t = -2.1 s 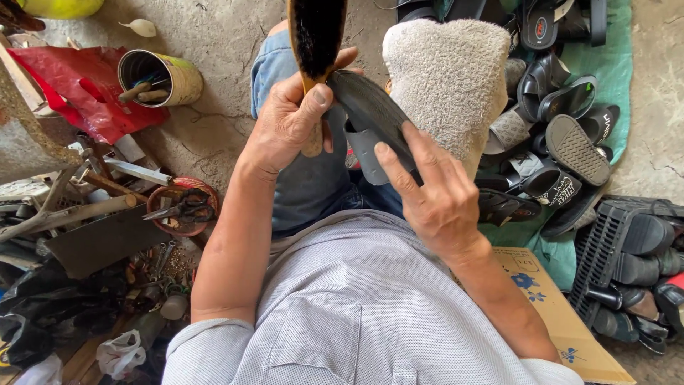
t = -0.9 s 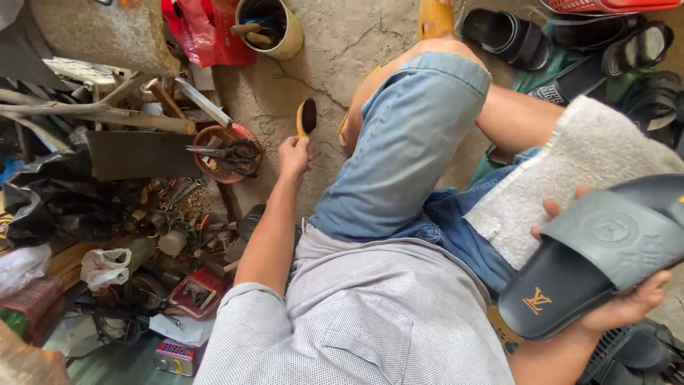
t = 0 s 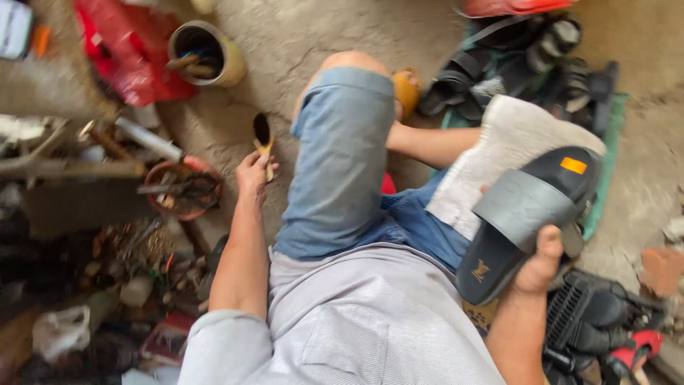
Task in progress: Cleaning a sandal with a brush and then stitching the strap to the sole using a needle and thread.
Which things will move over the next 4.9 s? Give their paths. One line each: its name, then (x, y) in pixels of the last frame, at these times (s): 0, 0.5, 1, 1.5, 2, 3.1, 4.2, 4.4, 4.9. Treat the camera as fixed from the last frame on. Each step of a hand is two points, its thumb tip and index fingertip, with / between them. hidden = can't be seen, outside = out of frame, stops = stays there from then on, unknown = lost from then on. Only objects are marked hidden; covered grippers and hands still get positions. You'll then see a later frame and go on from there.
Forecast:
grey and black slide sandal: (526, 222) (498, 201) (504, 195) (494, 186) (498, 188) (493, 206) (471, 250) (452, 256) (410, 200)
wooden brush with black bristles: (263, 141) (216, 150) (181, 175) (161, 182) (161, 182) (161, 182) (161, 182) (161, 182) hidden
wooden-handled stitching awl: (200, 70) (200, 70) (200, 70) (200, 70) (200, 70) (234, 109) (347, 212) (331, 206) (355, 171)
left hand: (264, 157)/(262, 152) (226, 176)/(222, 165) (191, 201)/(183, 195) (205, 109)/(193, 98) (197, 73)/(192, 60) (243, 124)/(248, 97) (329, 221)/(352, 195) (321, 215)/(342, 190) (332, 185)/(365, 168)
right hand: (552, 229)/(535, 188) (529, 211)/(519, 151) (532, 207)/(526, 144) (519, 192)/(512, 139) (513, 193)/(506, 139) (529, 216)/(487, 166) (416, 250)/(530, 233) (421, 261)/(499, 209) (393, 205)/(438, 169)

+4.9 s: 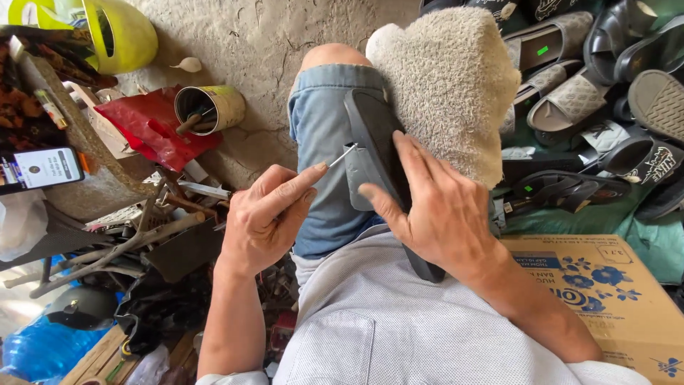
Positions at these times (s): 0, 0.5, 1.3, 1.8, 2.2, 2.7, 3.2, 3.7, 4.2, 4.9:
grey and black slide sandal: (385, 176) (392, 154) (386, 144) (388, 145) (387, 149) (390, 149) (392, 149) (391, 150) (373, 162) (379, 173)
wooden-handled stitching awl: (312, 179) (307, 157) (308, 146) (316, 139) (324, 136) (336, 131) (344, 132) (349, 128) (315, 134) (329, 128)
left hand: (309, 194)/(322, 170) (313, 173)/(334, 148) (318, 172)/(346, 132) (330, 169)/(363, 126) (328, 166)/(374, 131) (336, 161)/(385, 127) (339, 152)/(392, 120) (356, 151)/(399, 119) (322, 144)/(334, 126) (330, 128)/(332, 123)
right hand: (367, 189)/(404, 131) (385, 166)/(403, 119) (379, 163)/(403, 114) (379, 157)/(402, 112) (383, 160)/(406, 118) (387, 162)/(407, 125) (388, 163)/(407, 126) (388, 163)/(410, 123) (345, 194)/(379, 129) (506, 25)/(510, 17)

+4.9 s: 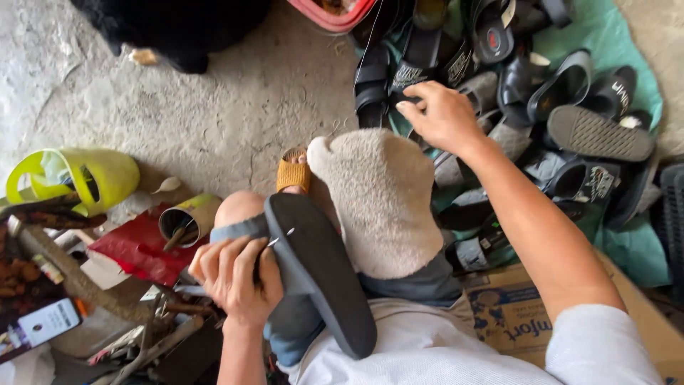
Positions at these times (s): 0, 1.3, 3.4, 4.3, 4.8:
grey and black slide sandal: (315, 273) (294, 277) (299, 277) (327, 259) (327, 259)
wooden-handled stitching awl: (258, 257) (229, 294) (246, 298) (250, 300) (255, 302)
spool of black thread: hidden hidden hidden outside (531, 287)
left hand: (264, 246)/(264, 243) (239, 275)/(230, 271) (254, 289)/(246, 280) (401, 323)/(391, 289) (354, 329)/(367, 320)
right hand: (404, 105)/(409, 94) (376, 122)/(376, 81) unknown

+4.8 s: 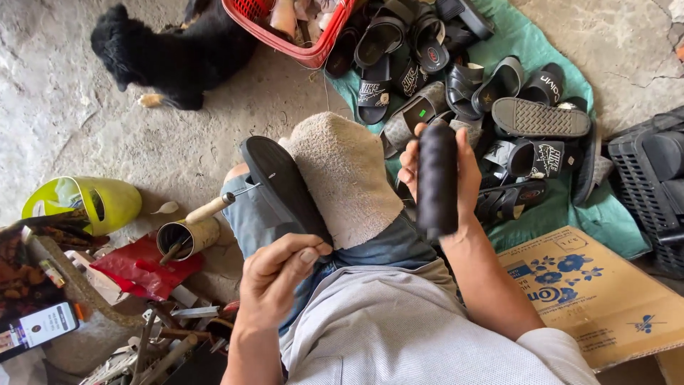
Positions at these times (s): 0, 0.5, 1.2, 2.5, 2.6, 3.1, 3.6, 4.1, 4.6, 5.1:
wooden-handled stitching awl: (217, 205) (217, 205) (217, 205) (217, 205) (217, 205) (249, 182) (251, 190) (255, 194) (206, 224) (227, 253)
spool of black thread: (437, 178) (355, 27) (291, 23) hidden hidden hidden hidden hidden hidden hidden
left hand: (312, 255)/(322, 247) (314, 228)/(325, 215) (237, 328)/(240, 319) (280, 200)/(284, 203) (284, 197)/(285, 197) (266, 177)/(266, 176) (271, 186)/(266, 185) (289, 186)/(263, 181) (286, 188)/(238, 208) (260, 231)/(235, 216)
right hand: (464, 132)/(421, 129) (398, 31)/(378, 56) outside (329, 239)/(321, 240) (332, 227)/(325, 231) (304, 170)/(288, 161) (324, 183)/(283, 161) (316, 172)/(271, 170) (308, 166)/(267, 170) (304, 198)/(298, 145)

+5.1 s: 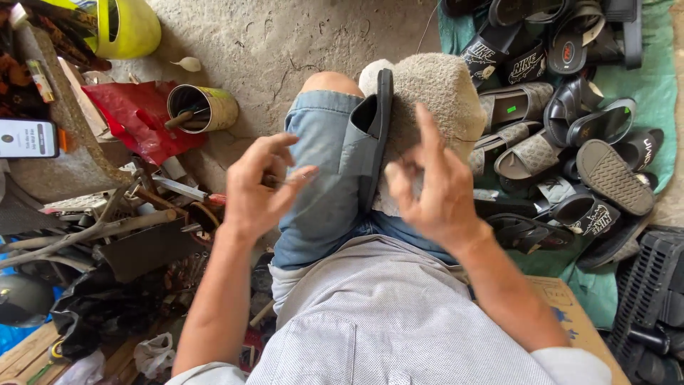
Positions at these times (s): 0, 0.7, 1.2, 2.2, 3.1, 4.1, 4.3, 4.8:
grey and black slide sandal: (370, 141) (412, 147) (385, 172) (391, 166) (391, 166) (395, 162) stops
wooden-handled stitching awl: (273, 180) (332, 132) (332, 162) (332, 209) (356, 251) (330, 252) hidden hidden
left hand: (313, 169)/(294, 137) (379, 117)/(387, 113) (300, 138)/(307, 131) (364, 203)/(367, 199) (379, 232)/(386, 232) (354, 232)/(355, 226) (208, 152)/(199, 130) (88, 168)/(30, 145)
right hand: (385, 163)/(424, 105) (414, 167)/(457, 90) (387, 194)/(420, 128) (575, 202)/(568, 219) (420, 159)/(421, 163) (405, 162)/(423, 136) (411, 167)/(426, 137) (415, 168)/(433, 138)

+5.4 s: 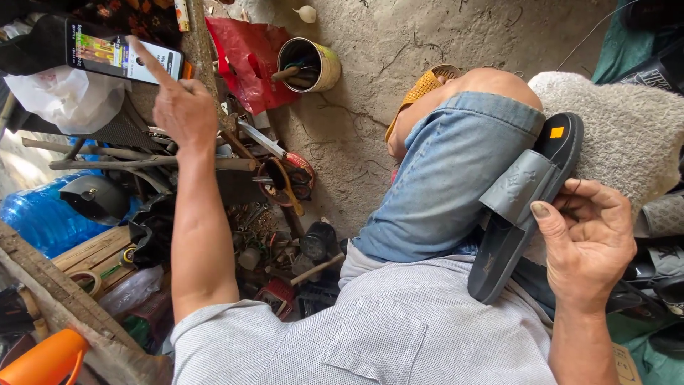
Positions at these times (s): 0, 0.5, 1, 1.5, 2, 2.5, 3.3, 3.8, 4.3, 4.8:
grey and black slide sandal: (524, 201) (507, 199) (496, 204) (492, 203) (491, 201) (491, 201) (502, 197) (506, 199) (507, 199) (497, 204)
wooden-handled stitching awl: hidden (418, 206) (434, 231) (409, 229) (455, 254) (427, 245) (452, 292) (453, 299) (449, 291) (436, 298)
left hand: (179, 83)/(135, 50) (443, 183)/(444, 167) (478, 222)/(463, 188) (450, 216)/(448, 215) (488, 220)/(484, 219) (473, 240)/(448, 230) (481, 270)/(486, 264) (475, 278)/(486, 277) (458, 269)/(478, 262) (453, 269)/(479, 257)
right hand: (538, 212)/(578, 187) (523, 207)/(554, 181) (526, 204)/(548, 175) (526, 207)/(535, 183) (546, 211)/(543, 189) (554, 213)/(557, 192) (520, 213)/(544, 176) (523, 200)/(542, 174) (537, 201)/(546, 177) (534, 209)/(526, 189)

